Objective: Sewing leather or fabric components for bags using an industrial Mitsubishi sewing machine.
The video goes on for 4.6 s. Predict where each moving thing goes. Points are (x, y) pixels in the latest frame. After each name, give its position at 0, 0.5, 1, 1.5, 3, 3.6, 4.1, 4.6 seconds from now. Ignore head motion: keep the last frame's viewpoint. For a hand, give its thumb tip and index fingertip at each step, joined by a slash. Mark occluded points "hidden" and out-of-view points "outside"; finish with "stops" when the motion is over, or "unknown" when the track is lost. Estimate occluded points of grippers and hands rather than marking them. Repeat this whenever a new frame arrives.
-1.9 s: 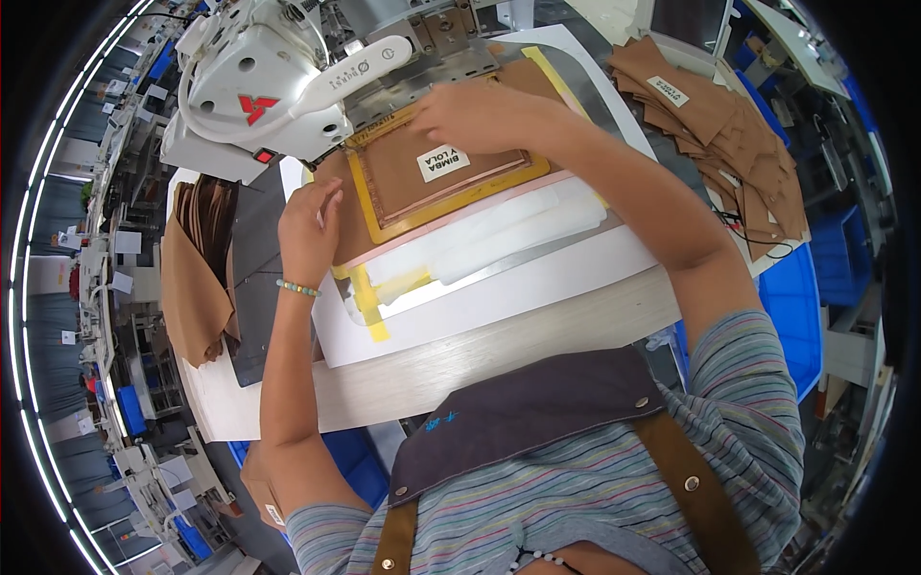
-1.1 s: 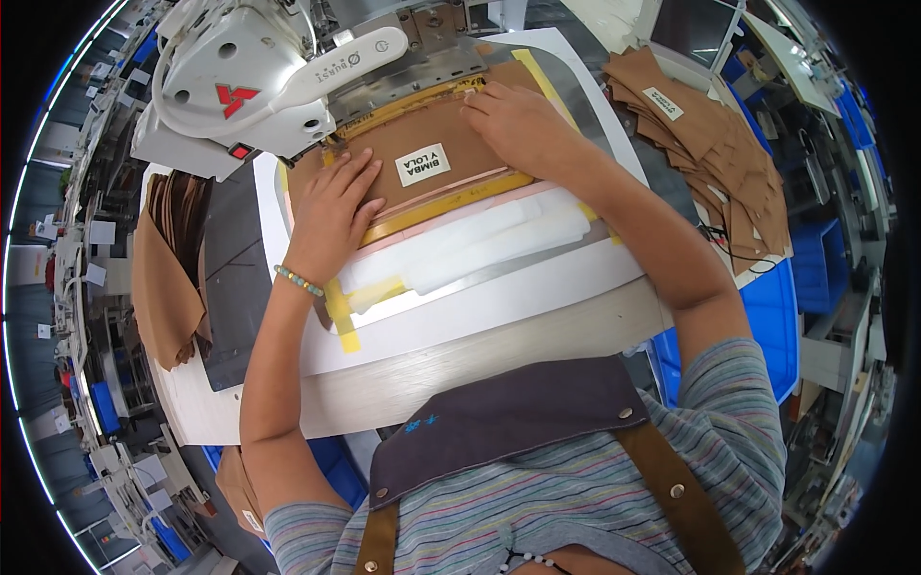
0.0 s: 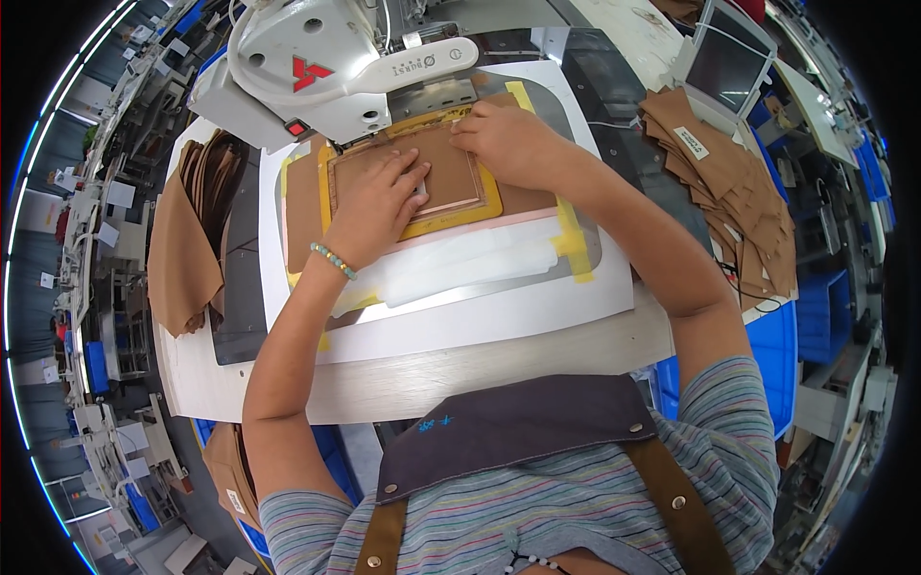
brown fabric panel with labelled pocket: (432, 172) (338, 189) (313, 197) (343, 181) (314, 160) (359, 146) (335, 153) (386, 132)
white interlining sheet: (469, 264) (469, 264) (469, 264) (469, 264) (469, 264) (469, 264) (469, 264) (376, 213)
left hand: (419, 197)/(424, 167) (413, 199)/(411, 168) (388, 191)/(393, 162) (363, 239)/(374, 206) (374, 193)/(385, 160) (333, 171)/(335, 146) (263, 194)/(253, 177) (288, 186)/(289, 179)
right hand: (483, 153)/(461, 142) (446, 162)/(431, 154) (455, 156)/(441, 147) (419, 214)/(395, 207) (441, 148)/(436, 143) (444, 156)/(438, 150) (408, 185)/(390, 174) (372, 209)/(361, 193)

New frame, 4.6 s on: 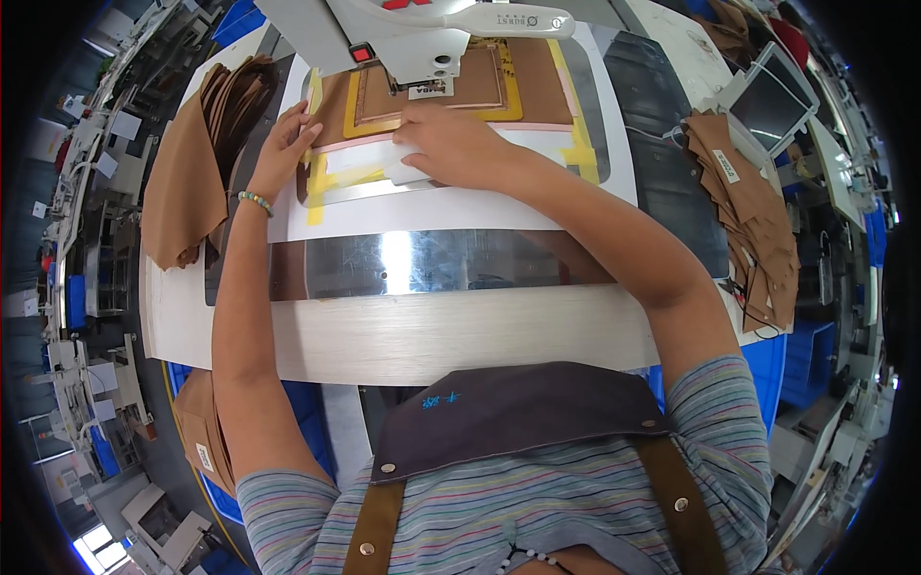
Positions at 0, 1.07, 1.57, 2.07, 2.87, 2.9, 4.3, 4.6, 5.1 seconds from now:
brown fabric panel with labelled pocket: (432, 89) (191, 224) (208, 445) (199, 432) stops
white interlining sheet: (409, 167) (545, 87) (527, 95) (517, 64) (454, 85) (453, 85) (500, 81) (503, 79) (496, 75)
left hand: (316, 125)/(317, 119) (125, 300)/(98, 281) (234, 513)/(216, 510) (160, 419)/(140, 422) (442, 165)/(423, 124) (443, 165)/(424, 123) (440, 151)/(424, 117) (448, 151)/(428, 120) (449, 150)/(428, 119)
right hand: (408, 161)/(398, 142) (545, 98)/(524, 81) (541, 110)/(507, 83) (538, 59)/(522, 48) (473, 102)/(471, 101) (471, 103)/(471, 102) (562, 79)/(570, 84) (516, 51)/(517, 57) (558, 78)/(556, 81)

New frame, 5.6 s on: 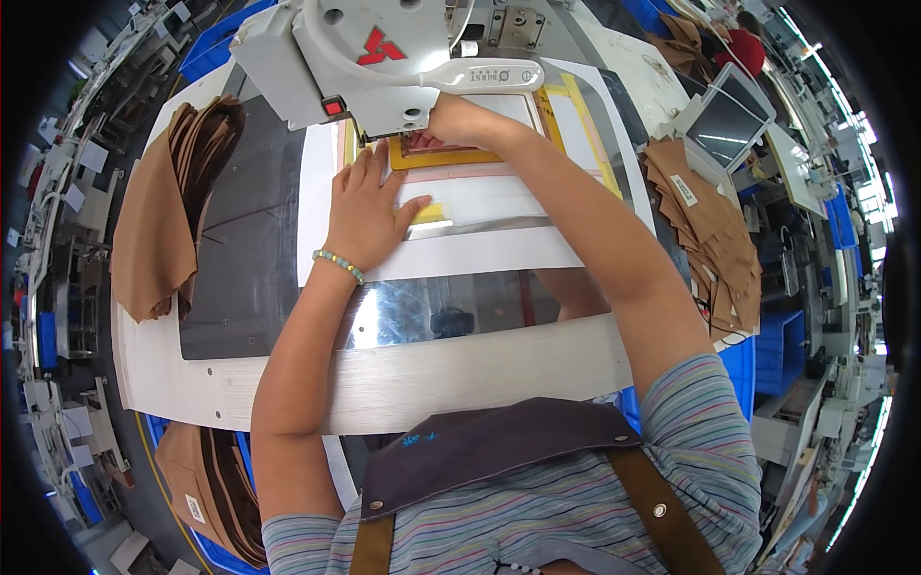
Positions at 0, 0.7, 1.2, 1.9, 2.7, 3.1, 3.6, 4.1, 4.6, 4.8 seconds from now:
white interlining sheet: (497, 115) (475, 120) (475, 120) (475, 120) (475, 120) (475, 120) (475, 120) (475, 120) (475, 120) hidden
plain brown fabric panel: (151, 233) (143, 234) (144, 227) (188, 272) (205, 261) (256, 247) (278, 201) (281, 219) (319, 167) (433, 129)
left hand: (421, 199)/(400, 163) (211, 232)/(191, 217) (186, 223)/(182, 225) (245, 366)/(241, 346) (171, 366)/(167, 351) (226, 369)/(224, 355) (209, 292)/(210, 283) (237, 337)/(236, 329) (239, 239)/(239, 235) (305, 180)/(307, 176)
right hand: (414, 125)/(403, 133) (563, 109)/(545, 103) (548, 117)/(530, 117) (454, 165)/(436, 168) (244, 194)/(247, 192) (357, 224)/(354, 221) (405, 197)/(402, 195) (398, 205)/(392, 196) (451, 182)/(450, 180) (538, 175)/(536, 173)

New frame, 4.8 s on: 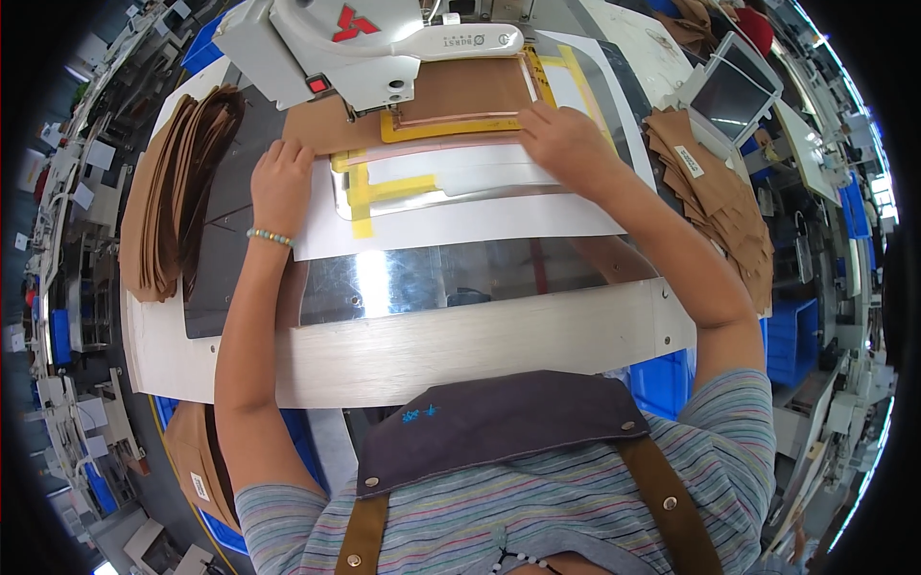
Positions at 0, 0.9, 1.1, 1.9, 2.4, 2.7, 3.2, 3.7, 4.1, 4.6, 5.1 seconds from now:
plain brown fabric panel: (429, 103) (473, 99) (474, 100) (458, 94) (471, 97) (473, 101) (560, 98) stops
brown pocket piece with white label: (686, 157) (686, 157) (686, 157) (686, 157) (686, 157) (686, 157) (686, 157) (680, 125) (514, 85) (440, 100) (468, 87)
left hand: (304, 160)/(306, 155) (360, 176)/(362, 139) (359, 181)/(360, 144) (359, 182)/(347, 147) (354, 185)/(345, 152) (351, 185)/(343, 153) (346, 182)/(342, 148) (345, 183)/(341, 148) (350, 150)/(351, 121) (380, 125)/(389, 109) (358, 112)/(369, 97)
right hand: (537, 146)/(535, 143) (583, 161)/(592, 131) (583, 160)/(597, 131) (588, 160)/(589, 132) (585, 164)/(585, 134) (583, 162)/(586, 131) (718, 121)/(734, 112) (681, 136)/(690, 139) (532, 75)/(521, 73) (453, 89)/(451, 87) (427, 124)/(403, 124)

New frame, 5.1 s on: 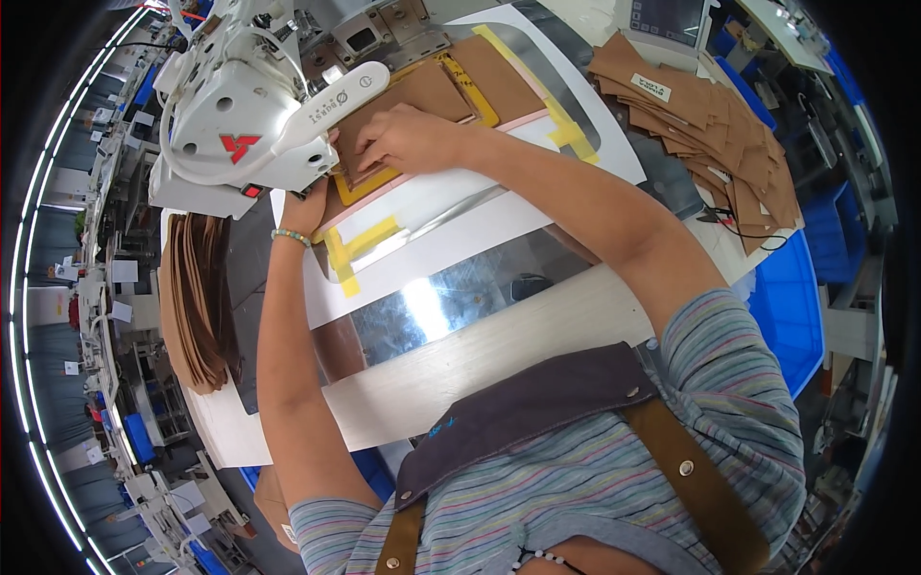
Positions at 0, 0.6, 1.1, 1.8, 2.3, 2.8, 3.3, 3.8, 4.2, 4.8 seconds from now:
plain brown fabric panel: (497, 83) (497, 83) (497, 83) (497, 83) (427, 160) (429, 187) (444, 163) (438, 161) (428, 165) (424, 176)
brown pocket piece with white label: (410, 109) (416, 104) (415, 102) (417, 105) (416, 145) (421, 178) (434, 177) (434, 178) (428, 181) (407, 192)
left hand: (326, 171)/(331, 153) (342, 156)/(349, 134) (323, 174)/(342, 141) (330, 174)/(338, 146) (313, 177)/(316, 164) (313, 211)/(324, 200) (365, 222)/(373, 197) (390, 222)/(393, 186) (396, 219)/(395, 184) (409, 212)/(407, 178)
right hand: (384, 162)/(364, 170) (389, 158)/(364, 170) (389, 157)/(364, 169) (392, 158)/(365, 168) (384, 150)/(361, 155) (397, 173)/(375, 177) (506, 137)/(486, 124) (503, 137)/(477, 124) (496, 142)/(471, 127) (464, 155)/(442, 142)

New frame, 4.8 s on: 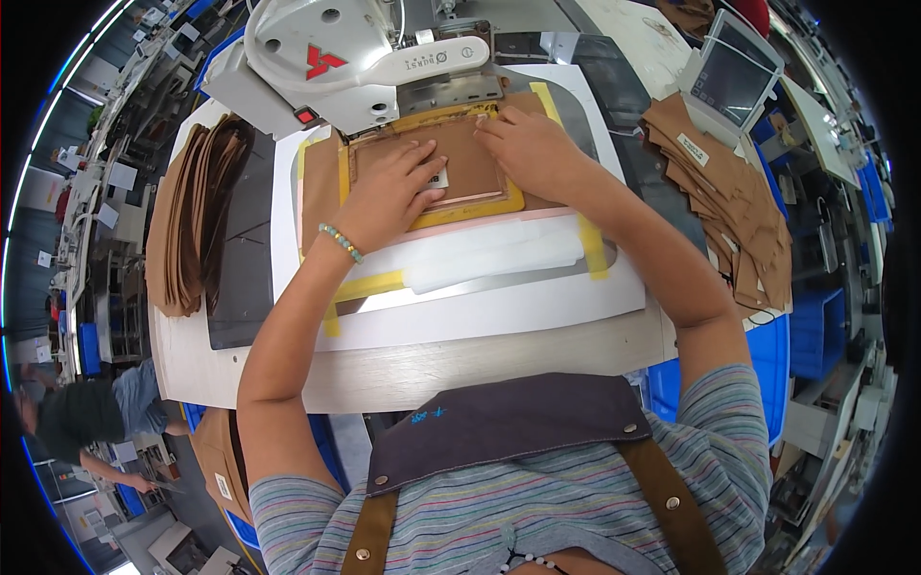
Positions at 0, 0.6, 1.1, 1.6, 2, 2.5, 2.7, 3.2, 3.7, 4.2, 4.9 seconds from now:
plain brown fabric panel: (455, 164) (348, 175) (318, 191) (343, 177) (342, 176) (338, 167) (340, 159) (316, 155) (355, 143) (352, 147) (427, 119)
brown pocket piece with white label: (437, 172) (383, 178) (341, 190) (337, 195) (332, 193) (331, 184) (333, 175) (334, 147) (343, 143) (341, 145) (417, 125)
left hand: (434, 193)/(441, 160) (424, 191)/(428, 158) (401, 183)/(403, 153) (362, 226)/(371, 195) (380, 235)/(392, 199) (378, 231)/(393, 192) (380, 220)/(393, 183) (378, 173)/(389, 151) (332, 156)/(339, 140) (267, 182)/(258, 162) (323, 161)/(312, 151)
right hand: (500, 155)/(483, 136) (453, 162)/(443, 146) (460, 134)/(454, 123) (423, 201)/(406, 191) (418, 230)/(407, 212) (431, 170)/(420, 152) (453, 136)/(450, 129) (452, 139)/(450, 132) (449, 143)/(447, 136) (457, 192)/(436, 154) (444, 207)/(443, 178)

